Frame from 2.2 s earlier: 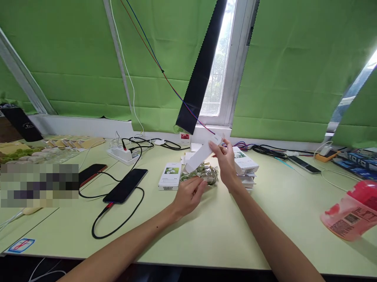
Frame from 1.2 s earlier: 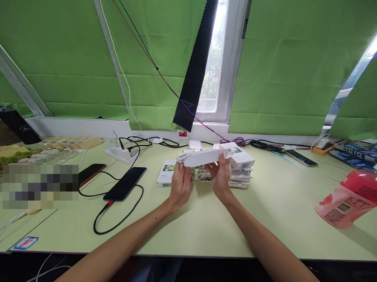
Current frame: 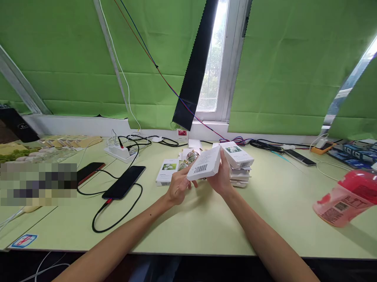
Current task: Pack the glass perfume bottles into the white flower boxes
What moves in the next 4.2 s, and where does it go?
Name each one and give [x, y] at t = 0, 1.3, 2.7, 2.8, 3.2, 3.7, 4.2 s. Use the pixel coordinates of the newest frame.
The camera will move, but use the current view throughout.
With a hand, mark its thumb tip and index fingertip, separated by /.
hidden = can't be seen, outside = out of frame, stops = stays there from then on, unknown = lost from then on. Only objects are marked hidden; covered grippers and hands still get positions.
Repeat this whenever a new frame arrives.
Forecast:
white flower box: [204, 164] [197, 164] [197, 158] [197, 158] [196, 158] [194, 159] [192, 159]
left hand: [189, 177]/[201, 187] [191, 173]/[195, 157] [196, 172]/[196, 155] [196, 172]/[195, 155] [194, 170]/[194, 155] [192, 168]/[191, 155] unknown
right hand: [220, 147]/[206, 152] [213, 149]/[197, 153] [209, 155]/[204, 143] [209, 155]/[204, 143] [211, 154]/[203, 144] [209, 155]/[201, 145] [205, 157]/[199, 146]

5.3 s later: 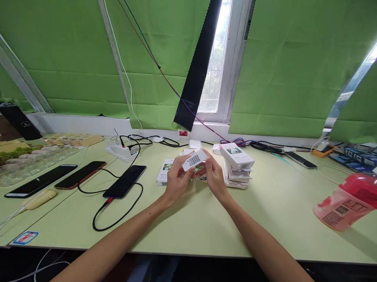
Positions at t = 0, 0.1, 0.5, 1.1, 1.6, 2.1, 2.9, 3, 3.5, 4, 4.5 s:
right hand: [207, 156]/[200, 149] [207, 156]/[200, 149] [208, 157]/[200, 149] [201, 160]/[201, 150] [201, 160]/[201, 150] [202, 160]/[201, 150] [199, 162]/[200, 150] stops

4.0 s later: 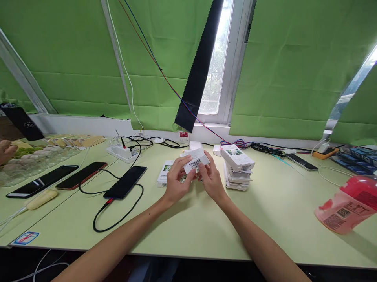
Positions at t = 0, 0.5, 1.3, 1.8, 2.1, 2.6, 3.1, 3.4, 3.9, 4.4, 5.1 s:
left hand: [195, 170]/[195, 159] [195, 170]/[195, 160] [194, 171]/[195, 160] [196, 171]/[196, 160] [194, 171]/[196, 160] [194, 170]/[196, 161] [194, 170]/[196, 161] [194, 172]/[195, 160] [190, 173]/[199, 166] [187, 174]/[199, 170] [184, 170]/[189, 164]

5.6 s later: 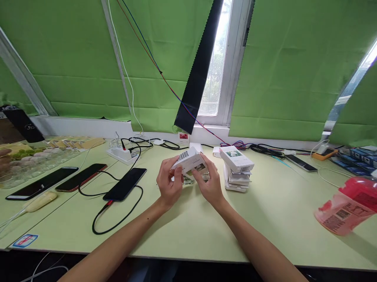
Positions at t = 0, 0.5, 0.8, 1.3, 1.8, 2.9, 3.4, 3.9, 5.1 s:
white flower box: [188, 161] [192, 164] [191, 164] [192, 165] [193, 164] [198, 161] [201, 159] [201, 159] [198, 160]
left hand: [179, 167]/[179, 159] [180, 160]/[179, 154] [180, 161]/[182, 153] [181, 162]/[184, 154] [183, 163]/[183, 154] [185, 166]/[185, 157] [186, 168]/[190, 162] [193, 171]/[196, 166] [191, 170]/[194, 160]
right hand: [194, 170]/[199, 154] [191, 178]/[199, 154] [191, 178]/[199, 154] [191, 177]/[200, 154] [192, 177]/[201, 154] [189, 172]/[208, 151] [192, 168]/[207, 150] [206, 161]/[198, 156] [208, 159]/[196, 160]

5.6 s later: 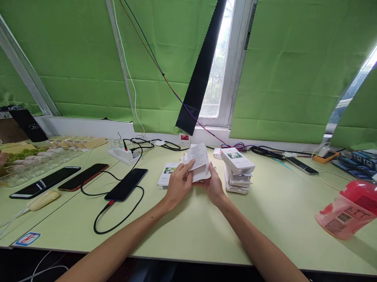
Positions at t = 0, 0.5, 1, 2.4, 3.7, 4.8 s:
white flower box: [199, 162] [197, 163] [196, 163] [198, 163] [187, 168] [181, 171]
left hand: [189, 171]/[196, 159] [187, 171]/[194, 162] [184, 168]/[190, 161] [188, 168]/[189, 163] [180, 171]/[187, 161] [176, 169]/[185, 162]
right hand: [209, 160]/[196, 161] [208, 160]/[203, 158] [194, 171]/[205, 156] [210, 162]/[204, 157] [198, 168]/[191, 163] [193, 172]/[188, 170]

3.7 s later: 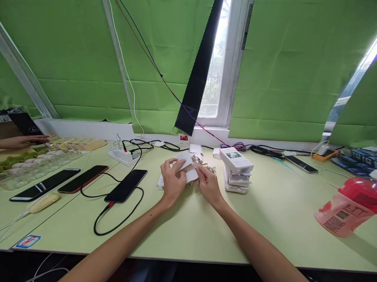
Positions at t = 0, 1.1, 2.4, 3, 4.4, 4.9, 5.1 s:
white flower box: [186, 168] [181, 172] [175, 173] [174, 171] [184, 170] stops
left hand: [179, 171]/[186, 161] [175, 169]/[184, 163] [183, 168]/[185, 165] [186, 179]/[190, 165] [193, 178]/[196, 166] [191, 152]/[188, 150] [190, 155]/[186, 153]
right hand: [197, 169]/[190, 163] [192, 172]/[187, 170] [192, 181]/[186, 180] [193, 182]/[190, 185] [192, 189]/[189, 193] [191, 187]/[185, 184] [191, 188]/[186, 184]

